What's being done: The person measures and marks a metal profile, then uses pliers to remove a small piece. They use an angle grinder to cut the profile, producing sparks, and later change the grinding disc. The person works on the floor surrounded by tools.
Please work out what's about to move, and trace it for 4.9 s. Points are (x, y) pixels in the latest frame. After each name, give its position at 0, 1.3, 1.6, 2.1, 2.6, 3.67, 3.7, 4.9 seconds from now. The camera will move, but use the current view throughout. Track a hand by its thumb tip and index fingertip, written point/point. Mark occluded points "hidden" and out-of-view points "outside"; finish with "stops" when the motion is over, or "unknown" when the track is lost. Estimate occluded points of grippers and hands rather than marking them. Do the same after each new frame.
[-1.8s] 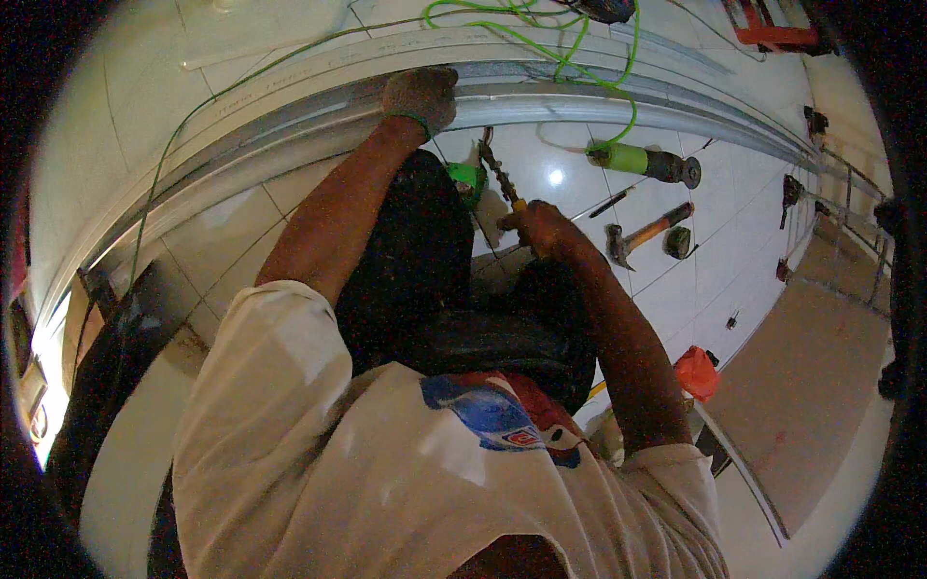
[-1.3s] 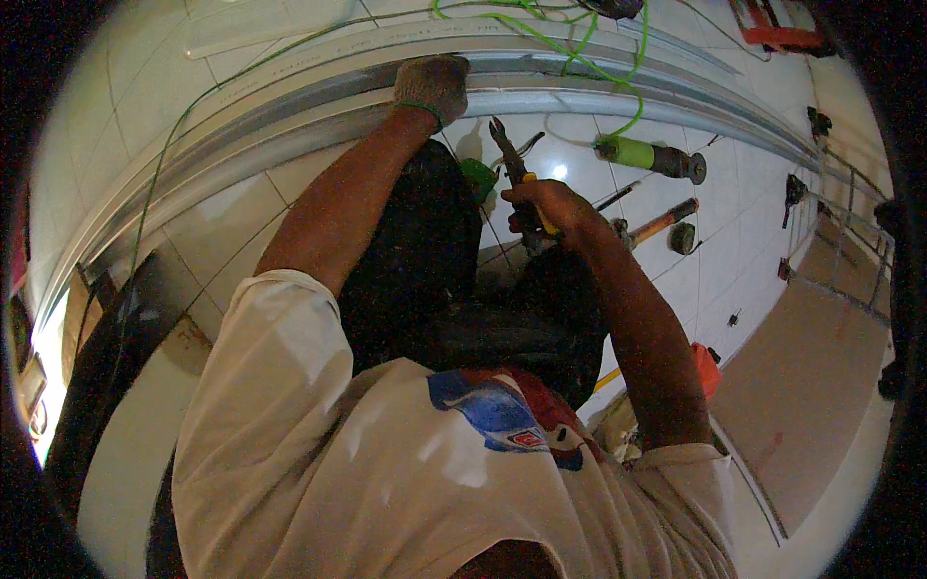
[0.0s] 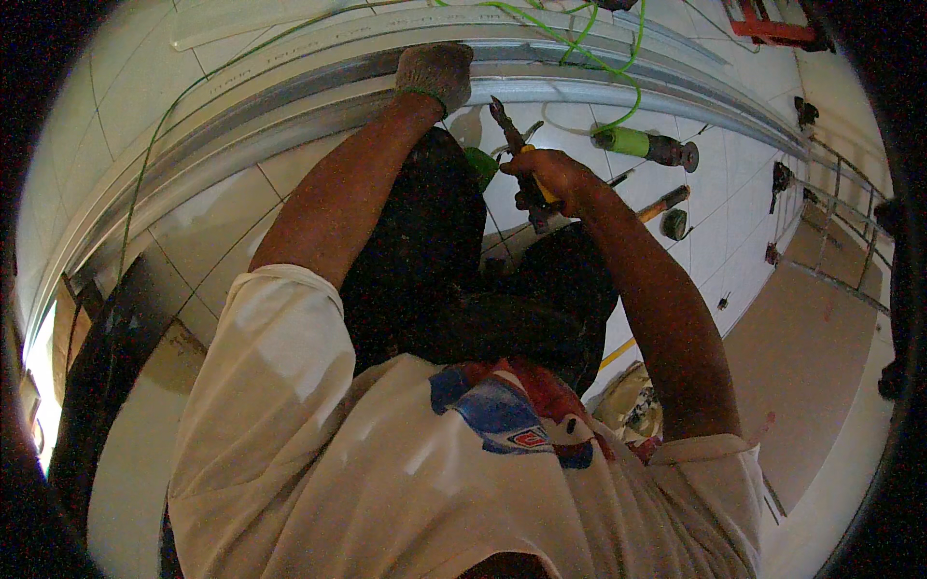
yellow-handled metal snips: (519, 149) (516, 149) (508, 151) (509, 164) (509, 150) (507, 155) (508, 154) (500, 158)
left hand: (456, 73)/(459, 62) (459, 73)/(460, 63) (460, 74)/(463, 63) (451, 73)/(447, 69) (451, 79)/(443, 70) (452, 80)/(444, 72) stops
right hand: (504, 167)/(517, 175) (501, 164)/(514, 174) (492, 171)/(502, 182) (484, 193)/(499, 196) (485, 149)/(489, 170) (481, 172)/(492, 180) (480, 170)/(490, 177) (472, 185)/(487, 187)

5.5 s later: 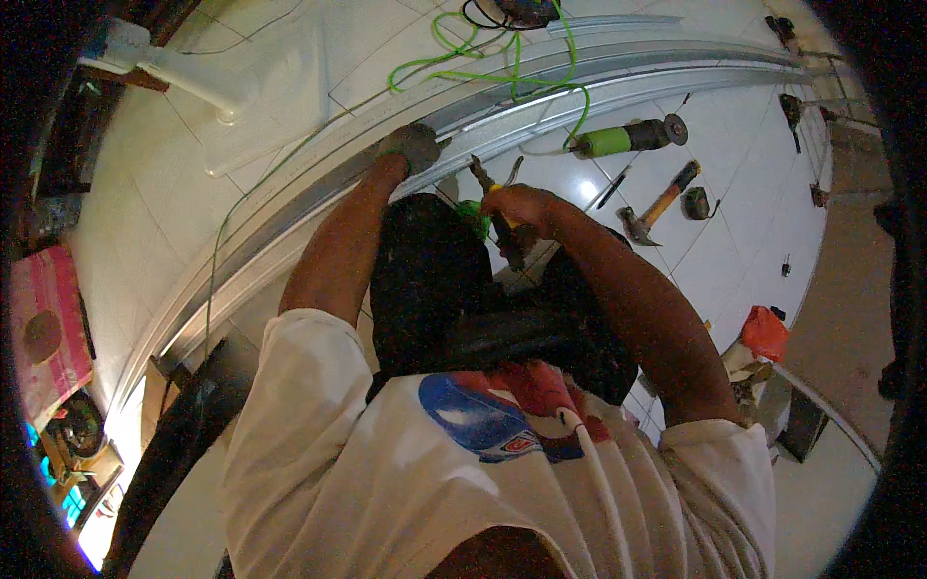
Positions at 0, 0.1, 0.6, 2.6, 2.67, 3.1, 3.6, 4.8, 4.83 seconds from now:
yellow-handled metal snips: (494, 200) (497, 199) (529, 215) (669, 275) stops
green and black angle grinder: (630, 138) (630, 138) (630, 138) (640, 146) (642, 147) (639, 51) (415, 19) stops
left hand: (445, 144)/(426, 143) (448, 142)/(425, 144) (447, 139)/(417, 142) (449, 147)/(420, 152) (450, 150)/(422, 152) (460, 171)/(435, 144) (446, 183)/(440, 156) (434, 174)/(424, 160) (433, 174)/(423, 162)
right hand: (476, 216)/(482, 219) (487, 224)/(489, 218) (505, 201)/(507, 224) (625, 143)/(619, 140) (638, 145)/(629, 142) (603, 72)/(629, 69) (420, 48)/(439, 35) (569, 108)/(557, 113) (565, 106)/(549, 109)

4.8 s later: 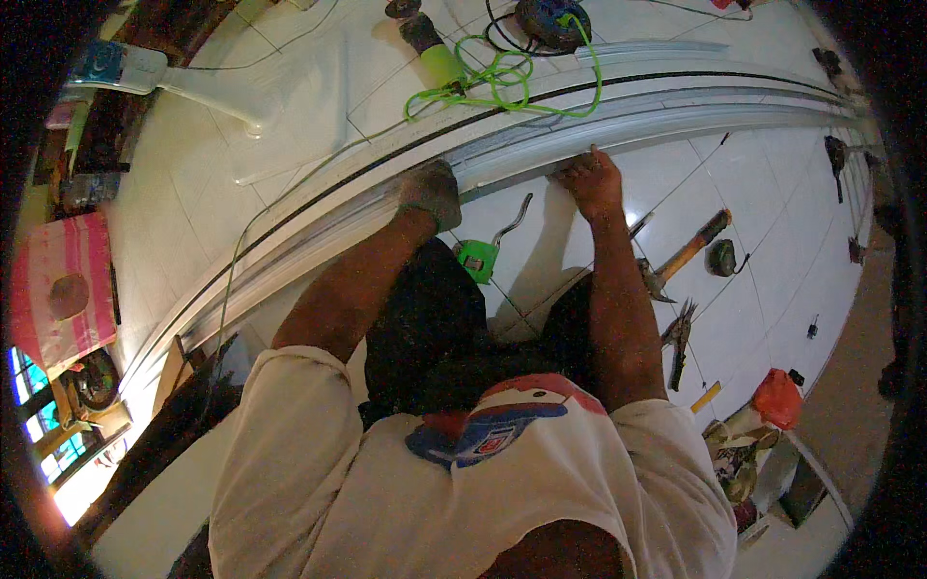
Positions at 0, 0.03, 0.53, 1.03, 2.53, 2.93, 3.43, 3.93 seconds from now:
green and black angle grinder: (430, 48) (430, 48) (430, 48) (430, 48) (430, 48) (440, 51) (669, 4) (818, 414)
long silver metal profile: (475, 168) (475, 168) (470, 171) (472, 180) (469, 200) (470, 190) stops
left hand: (444, 207)/(437, 191) (443, 207)/(436, 193) (443, 202)/(441, 189) (440, 210)/(435, 191) (453, 224)/(436, 190) (417, 224)/(406, 206) (494, 159)/(480, 136) (733, 450)/(757, 402)
right hand: (592, 145)/(579, 150) (587, 143)/(571, 144) (562, 130)/(551, 137) (565, 134)/(557, 145) (516, 100)/(540, 108) (433, 78)/(463, 54) (653, 44)/(684, 18) (817, 389)/(833, 353)

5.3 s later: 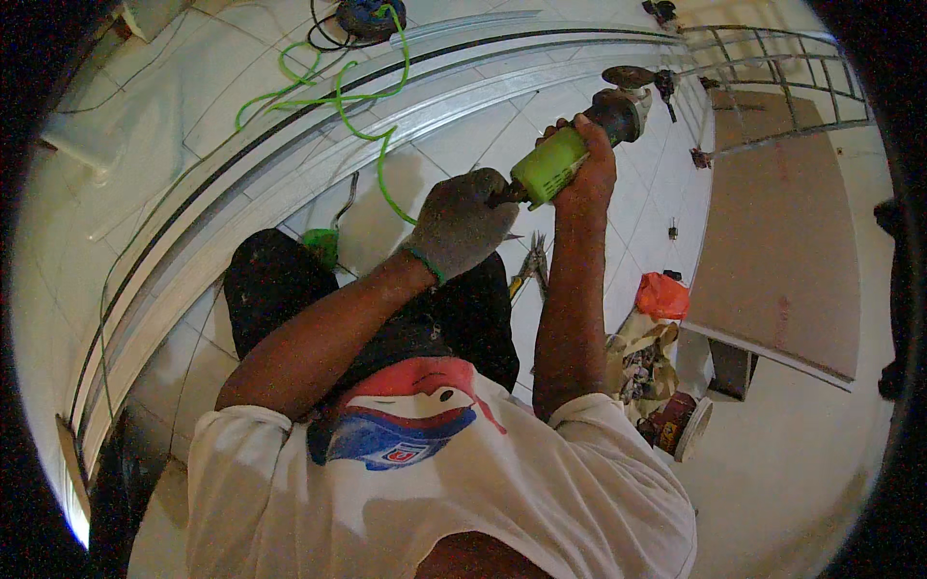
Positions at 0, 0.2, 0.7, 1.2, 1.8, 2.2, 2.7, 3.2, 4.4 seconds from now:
green and black angle grinder: (578, 142) (577, 144) (584, 161) (479, 176) (396, 223) (383, 221) (376, 225) stops
left hand: (517, 208)/(498, 204) (518, 214)/(508, 204) (531, 213)/(521, 204) (497, 272)/(497, 241) (396, 260)/(402, 262) (385, 246)/(395, 247) (378, 228)/(392, 226) stops
right hand: (584, 120)/(576, 119) (580, 131)/(572, 129) (596, 146)/(589, 144) (459, 185)/(462, 166) (385, 238)/(386, 223) (382, 237)/(380, 225) stops

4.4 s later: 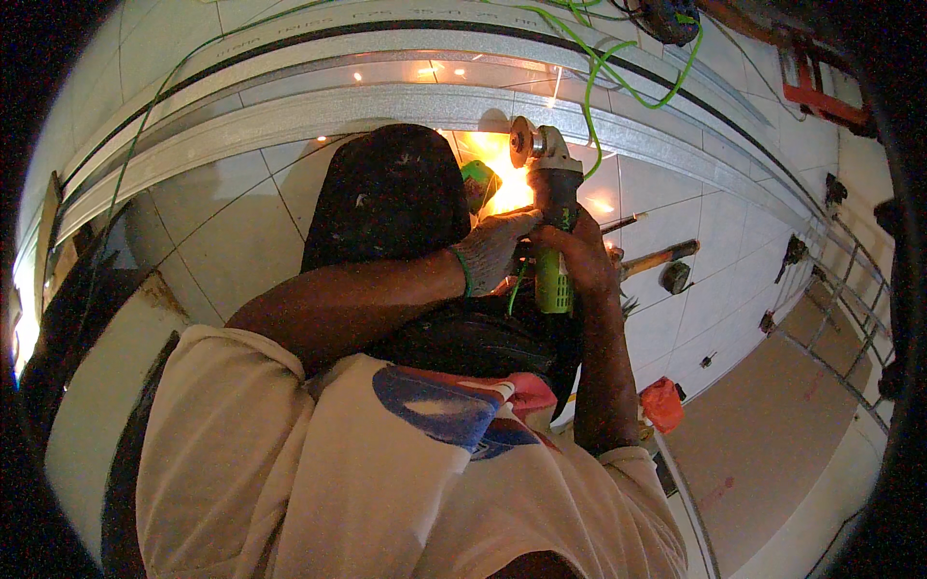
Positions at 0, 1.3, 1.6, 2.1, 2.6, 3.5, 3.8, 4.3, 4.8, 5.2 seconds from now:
green and black angle grinder: (555, 223) (554, 221) (555, 219) (557, 215) (559, 214) (605, 277) (565, 262) (476, 179) (468, 152) (475, 150)
long silver metal profile: (478, 107) (478, 107) (478, 107) (478, 107) (478, 107) (478, 107) (478, 107) (478, 107) (478, 107) (501, 89)
left hand: (539, 215)/(554, 219) (541, 208)/(555, 215) (538, 210)/(552, 222) (541, 200)/(553, 216) (543, 201)/(554, 219) (601, 290)/(603, 262) (565, 278)/(574, 257) (499, 170)/(487, 169) (482, 126)/(485, 133) (432, 121)/(421, 87)
right hand: (540, 235)/(539, 212) (537, 229)/(540, 210) (538, 229)/(539, 209) (544, 222)/(541, 206) (541, 216)/(545, 201) (618, 309)/(582, 264) (571, 300)/(541, 254) (452, 190)/(480, 170) (448, 163)/(467, 153) (453, 157)/(471, 152)

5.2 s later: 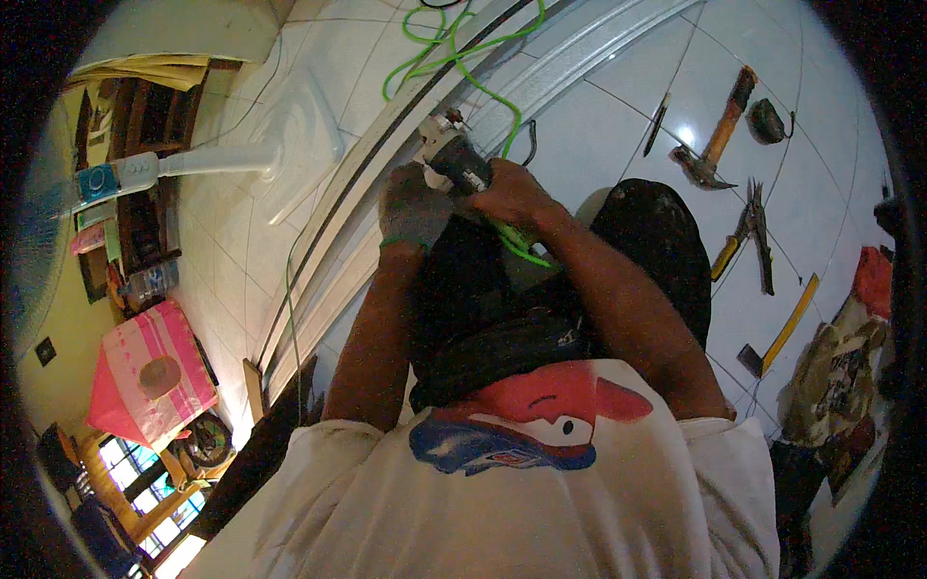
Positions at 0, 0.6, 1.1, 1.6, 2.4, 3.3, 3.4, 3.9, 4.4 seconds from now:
green and black angle grinder: (482, 185) (481, 187) (480, 188) (483, 189) (486, 192) (478, 199) (480, 197) (475, 185) (520, 120)
left hand: (448, 191)/(428, 177) (456, 196)/(443, 188) (457, 196)/(443, 184) (461, 195)/(430, 175) (456, 200)/(436, 177) (457, 216)/(467, 184) (462, 216)/(470, 183) (456, 210)/(450, 180) (528, 236)/(518, 201)
right hand: (464, 204)/(491, 187) (463, 211)/(483, 190) (468, 211)/(487, 194) (467, 214)/(483, 194) (473, 208)/(484, 197) (467, 222)/(477, 197) (467, 220)/(483, 201) (466, 211)/(482, 173) (492, 131)/(507, 123)

